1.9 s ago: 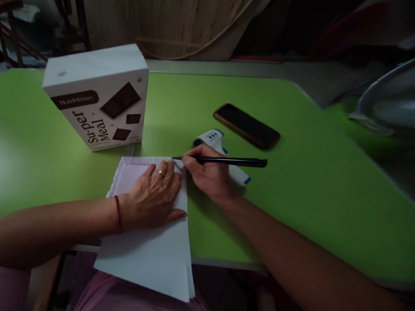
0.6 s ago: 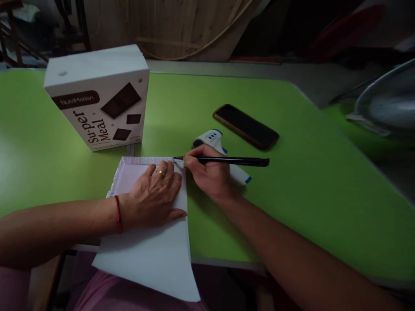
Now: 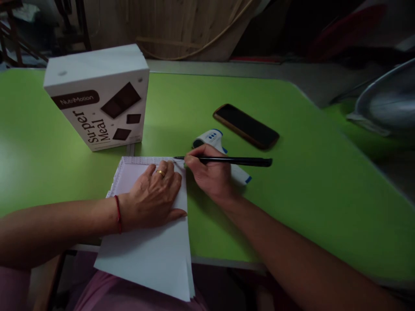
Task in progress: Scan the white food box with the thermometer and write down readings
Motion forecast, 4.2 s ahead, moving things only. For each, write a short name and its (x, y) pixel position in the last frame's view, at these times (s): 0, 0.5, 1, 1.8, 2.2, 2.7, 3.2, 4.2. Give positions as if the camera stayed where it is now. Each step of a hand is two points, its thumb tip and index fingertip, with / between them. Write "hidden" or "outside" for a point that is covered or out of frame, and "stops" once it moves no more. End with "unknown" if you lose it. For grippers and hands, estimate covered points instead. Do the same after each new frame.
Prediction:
white Super Meal food box: (101, 100) (101, 100) (101, 100) (101, 100) (101, 100) (101, 100) (101, 100) (149, 174)
black pen: (224, 160) (224, 158) (223, 158) (224, 157) (224, 157) (200, 176) (182, 178) hidden
left hand: (183, 214)/(175, 175) (184, 214)/(175, 175) (183, 214)/(175, 175) (183, 214)/(175, 175) (183, 213)/(175, 175) (184, 213)/(173, 175) (158, 173)/(159, 151) (127, 192)/(144, 171)
right hand: (187, 156)/(188, 160) (189, 155)/(189, 159) (189, 155)/(189, 159) (189, 154)/(190, 159) (190, 155)/(190, 159) (191, 160)/(180, 154) (172, 180)/(173, 162) (176, 168)/(176, 163)

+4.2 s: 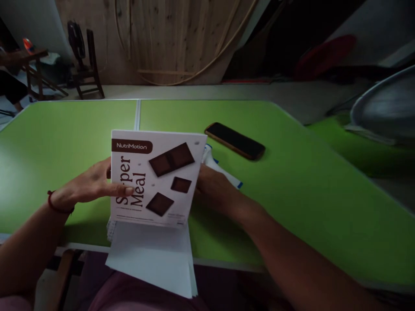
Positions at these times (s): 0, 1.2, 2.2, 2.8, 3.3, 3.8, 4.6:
white Super Meal food box: (154, 179) (147, 176) (148, 175) (150, 173) (153, 168) (154, 167) (124, 133)
black pen: hidden hidden hidden (198, 196) (198, 196) (206, 187) (200, 171)
white and blue infrared thermometer: (214, 164) (183, 195) (179, 196) (232, 155) (212, 160) (211, 156) (211, 156)
left hand: (138, 194)/(151, 178) (132, 194)/(136, 172) (130, 195)/(131, 174) (134, 192)/(138, 172) (139, 189)/(142, 174) (140, 189)/(146, 171) (118, 159)/(120, 143)
right hand: (179, 179)/(179, 175) (176, 209)/(178, 215) (169, 208)/(174, 214) (225, 164)/(208, 161) (201, 166)/(214, 170) (196, 171)/(189, 167) (184, 159)/(184, 158)

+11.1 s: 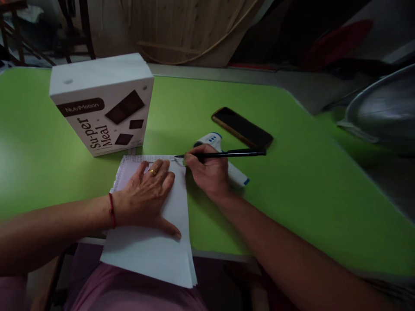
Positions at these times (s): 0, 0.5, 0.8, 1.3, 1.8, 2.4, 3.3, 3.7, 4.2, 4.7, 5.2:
white Super Meal food box: (106, 107) (106, 107) (106, 107) (104, 107) (131, 143) (136, 159) (142, 157) (142, 159) (143, 159) (146, 154) (110, 114)
black pen: (220, 155) (200, 173) (191, 172) (184, 179) (174, 207) (174, 207) (174, 207) (174, 207) (174, 207) (174, 207) (181, 185)
white and blue infrared thermometer: (217, 149) (217, 149) (217, 149) (217, 149) (207, 164) (229, 203) (174, 209) (174, 214) (217, 199) (216, 164) (236, 154)
left hand: (183, 240)/(172, 180) (185, 239)/(173, 179) (153, 136)/(134, 83) (99, 130)/(100, 111) (109, 158)/(117, 139) (120, 175)/(130, 156) (118, 174)/(124, 140) (120, 175)/(125, 142) (124, 179)/(134, 153) (129, 178)/(142, 138) (102, 142)/(101, 116)
right hand: (187, 154)/(189, 157) (181, 165)/(181, 152) (175, 170)/(175, 155) (193, 168)/(173, 162) (200, 166)/(213, 154) (223, 216)/(198, 177) (170, 206)/(168, 205) (174, 204)/(169, 199) (201, 198)/(197, 192) (201, 163)/(217, 170) (174, 176)/(177, 172)

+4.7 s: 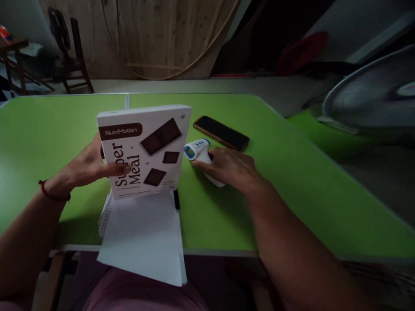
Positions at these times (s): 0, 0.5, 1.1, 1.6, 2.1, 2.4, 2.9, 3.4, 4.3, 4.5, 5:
white Super Meal food box: (144, 151) (115, 125) (109, 121) stops
black pen: (176, 197) (178, 182) (193, 152) (218, 157) (212, 159) stops
white and blue infrared thermometer: (202, 158) (210, 147) stops
left hand: (133, 171)/(140, 141) (110, 146)/(107, 128) (178, 188)/(170, 162) (183, 203)/(171, 169) stops
right hand: (193, 160)/(208, 166) (171, 173)/(174, 170) (188, 157)/(183, 141) (186, 156)/(186, 156) (182, 157)/(184, 161) stops

